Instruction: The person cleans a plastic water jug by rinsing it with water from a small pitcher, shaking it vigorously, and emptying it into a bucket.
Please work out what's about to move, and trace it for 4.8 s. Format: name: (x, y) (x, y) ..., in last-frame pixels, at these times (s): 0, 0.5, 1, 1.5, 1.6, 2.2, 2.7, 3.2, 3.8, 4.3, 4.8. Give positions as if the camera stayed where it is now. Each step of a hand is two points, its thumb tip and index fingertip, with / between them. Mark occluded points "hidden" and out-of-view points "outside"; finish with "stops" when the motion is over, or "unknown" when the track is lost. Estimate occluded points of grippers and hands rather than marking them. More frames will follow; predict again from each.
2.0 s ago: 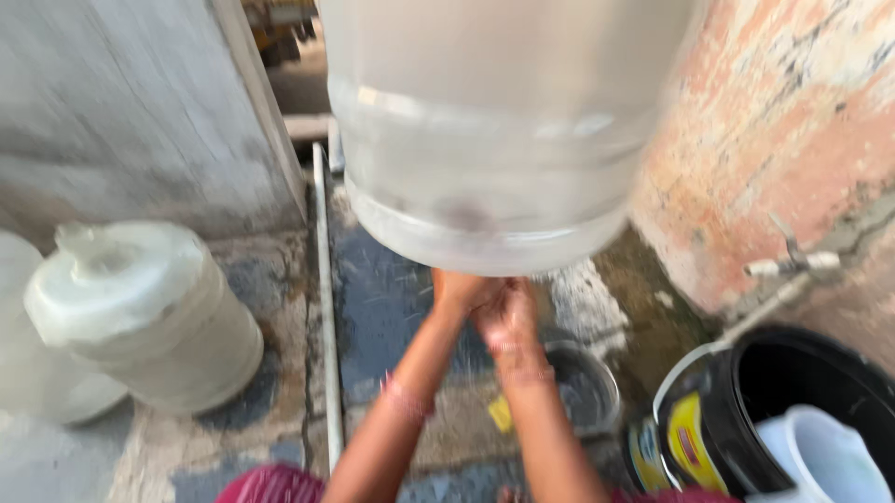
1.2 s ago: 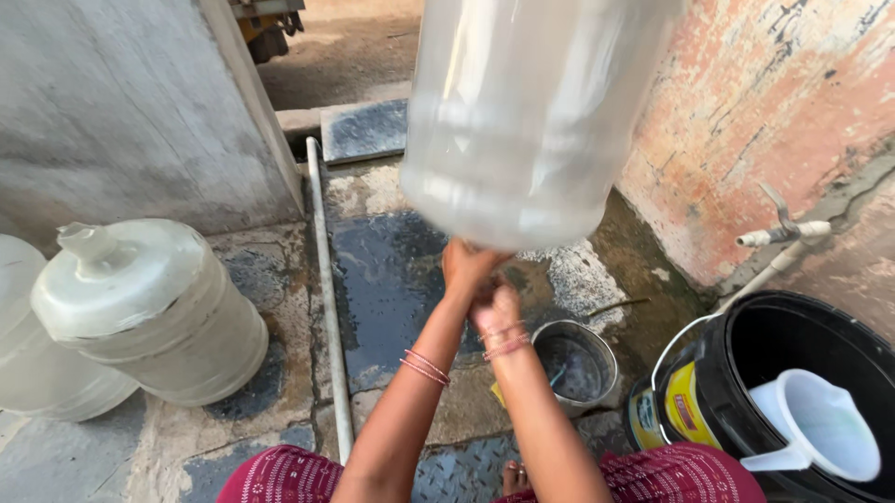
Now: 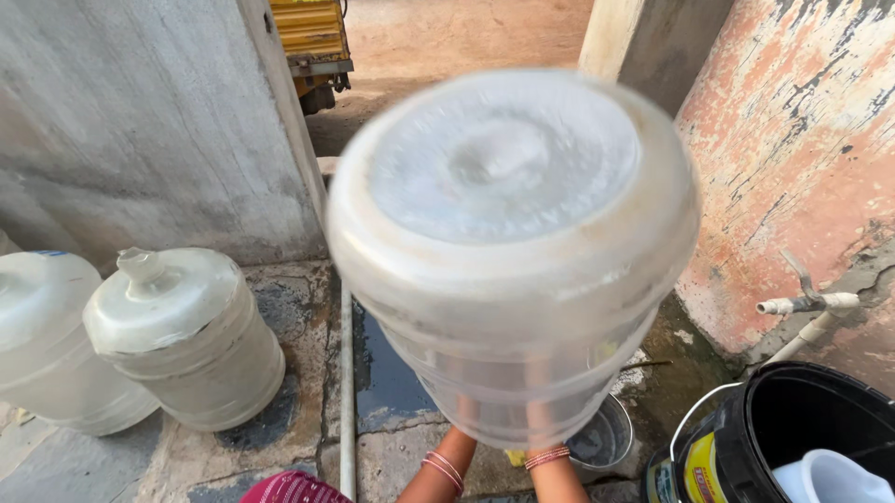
clear plastic water jug: (512, 258) (425, 211) (418, 272) (484, 356) (483, 360) (442, 374) stops
small white plastic pitcher: (834, 479) (834, 479) (861, 473) (797, 459) (790, 468) (773, 477) (776, 394) (468, 321) (465, 324) (661, 356) (841, 502)
left hand: (509, 356)/(505, 347) (544, 332)/(535, 322) (450, 257)/(470, 267) (469, 324)/(506, 321) (467, 328)/(503, 323) (443, 325)/(480, 329) (383, 329)/(382, 318) (418, 341)/(410, 317) (402, 339)/(388, 322) (387, 346)/(388, 342) (405, 425)/(410, 423)
right hand: (551, 358)/(525, 345) (581, 380)/(589, 369) (763, 483)/(795, 486) (770, 443)/(786, 456) (748, 459)/(761, 473) (741, 464)/(746, 474) (790, 416)/(813, 407) (517, 310)/(549, 290) (487, 317)/(504, 290) (695, 356)/(729, 361) (814, 469)/(855, 495)

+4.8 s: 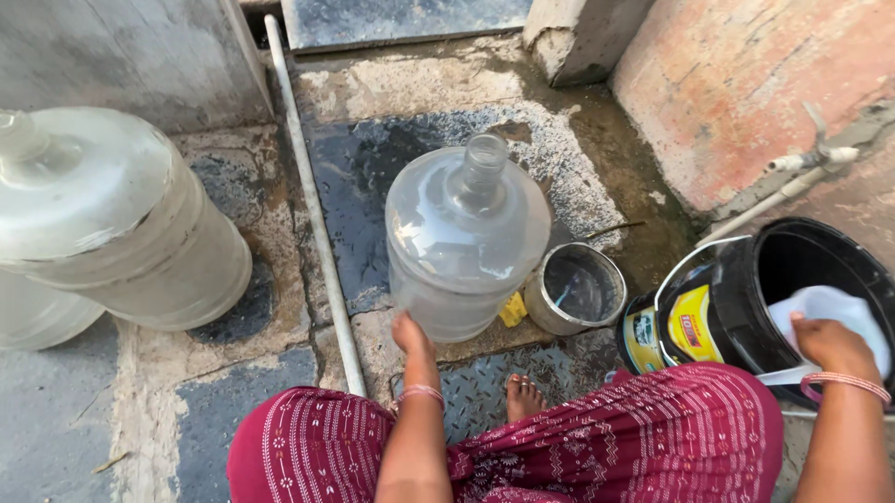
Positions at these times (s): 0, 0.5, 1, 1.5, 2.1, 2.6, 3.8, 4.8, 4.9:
clear plastic water jug: (464, 243) (427, 239) (504, 207) (508, 170) (433, 234) (468, 115) (426, 237) (663, 129) (650, 101)
left hand: (403, 305)/(406, 302) (387, 331)/(398, 332) (405, 288)/(432, 276) (406, 278)/(426, 258) (341, 153)/(276, 145) (340, 120)/(293, 74) (347, 170)/(293, 173) (884, 337)/outside (873, 288)/outside
right hand: (796, 305)/(821, 321) (387, 169)/(402, 143) (501, 37)/outside outside (596, 249)/(573, 275) (637, 214)/(617, 209) (583, 256)/(570, 265) (506, 268)/(484, 265) (497, 250)/(477, 246)

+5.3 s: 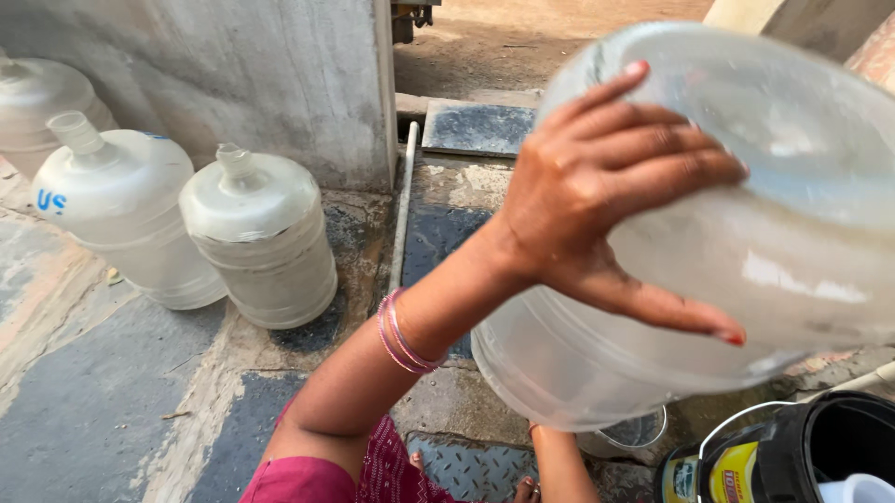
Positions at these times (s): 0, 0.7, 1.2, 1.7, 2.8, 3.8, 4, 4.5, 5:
clear plastic water jug: (685, 238) (725, 169) (766, 191) (698, 209) (636, 142) (617, 100) (621, 100) (710, 103) (666, 155)
left hand: (720, 342)/(736, 179) (552, 332)/(535, 262) (646, 310)/(623, 258) (597, 313)/(583, 272) (573, 278)/(567, 242) (521, 246)/(545, 240) (523, 252)/(549, 250) (548, 259)/(562, 258) (522, 278)/(528, 274)
right hand: (537, 323)/(524, 316) (578, 263)/(569, 257) (621, 282)/(614, 276) (584, 307)/(581, 298) (539, 306)/(543, 276) (521, 254)/(541, 247) (528, 247)/(556, 235) (604, 210)/(633, 202) (579, 261)/(598, 254)

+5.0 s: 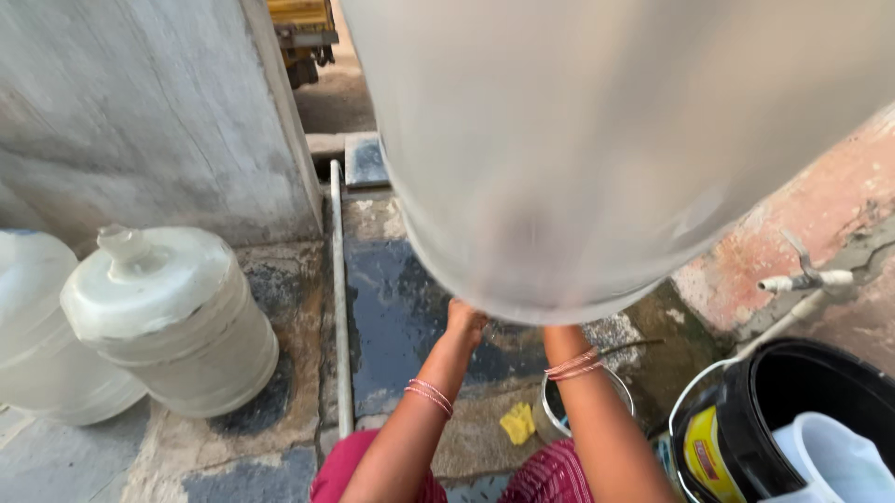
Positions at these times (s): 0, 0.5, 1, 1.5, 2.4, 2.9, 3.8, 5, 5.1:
clear plastic water jug: (580, 140) (581, 164) (610, 107) (598, 111) (562, 108) (524, 115) (503, 120) (544, 135) (544, 124)
left hand: (473, 285)/(478, 279) (621, 358)/(614, 348) (519, 258)/(539, 262) (486, 259)/(512, 258) (483, 254)/(514, 259) (475, 249)/(493, 244) (475, 242)/(494, 237) (462, 224)/(480, 225) (464, 231)/(480, 233)
right hand: (522, 259)/(539, 248) (558, 259)/(573, 246) (562, 233)/(574, 218) (513, 247)/(525, 229) (488, 256)/(501, 233) (481, 232)/(492, 224) (477, 227)/(495, 217) (468, 235)/(482, 226) (474, 227)/(489, 216)

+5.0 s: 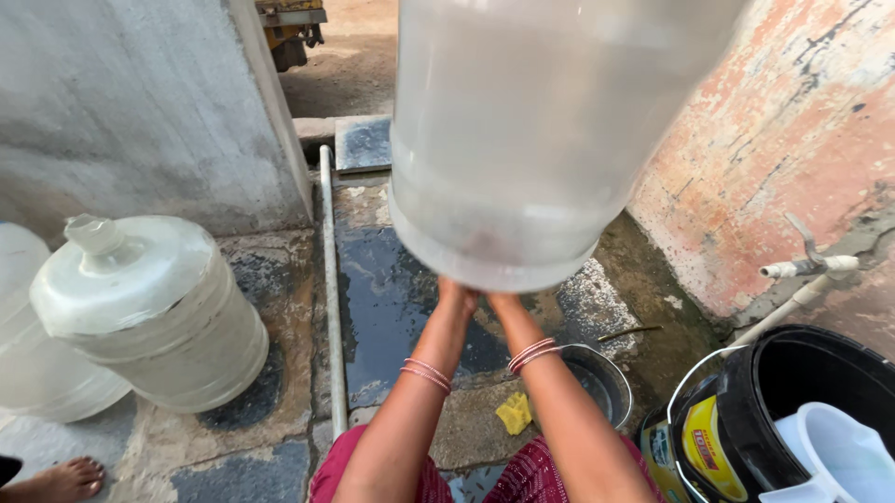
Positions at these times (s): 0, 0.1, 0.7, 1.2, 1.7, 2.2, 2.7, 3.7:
clear plastic water jug: (538, 133) (539, 121) (531, 140) (510, 132) (502, 134) (521, 124) (493, 128) (344, 210)
left hand: (456, 226)/(474, 226) (458, 233)/(475, 235) (471, 241)/(491, 241) (464, 240)/(482, 236) (466, 237)/(482, 229) (467, 238)/(485, 232) (467, 243)/(493, 239) (250, 438)/(193, 380)
right hand: (461, 238)/(476, 228) (468, 229)/(482, 218) (479, 239)/(500, 235) (471, 233)/(479, 224) (470, 244)/(489, 229) (473, 241)/(491, 235) (471, 241)/(496, 225) (464, 288)/(470, 266)

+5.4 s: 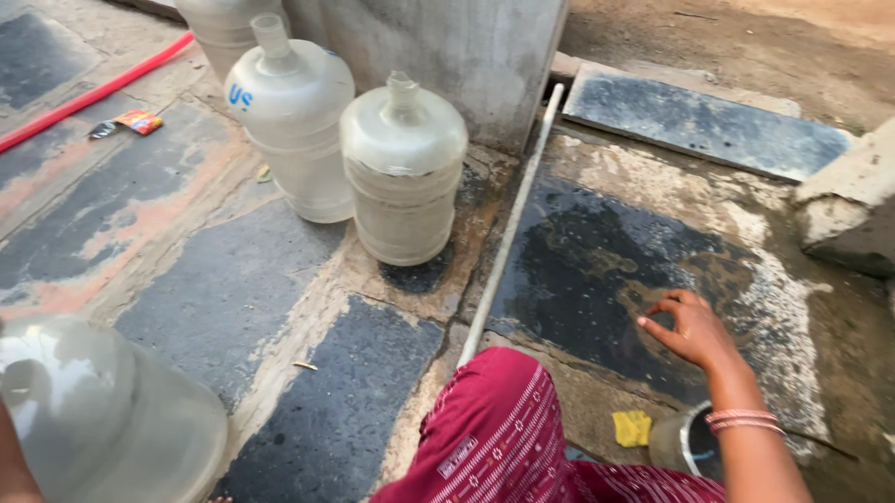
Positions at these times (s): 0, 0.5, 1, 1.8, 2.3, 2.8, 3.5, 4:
whitish water jug with blue US lettering: (298, 129) (298, 129) (295, 117) (256, 201) (611, 259) (668, 321) stops
right hand: (640, 322)/(651, 312) (537, 293)/(539, 278) (691, 379)/(703, 376) (714, 341)/(722, 329) (753, 402)/(756, 397) (679, 429)/(679, 432) (672, 423)/(691, 428) (648, 442)/(666, 433)

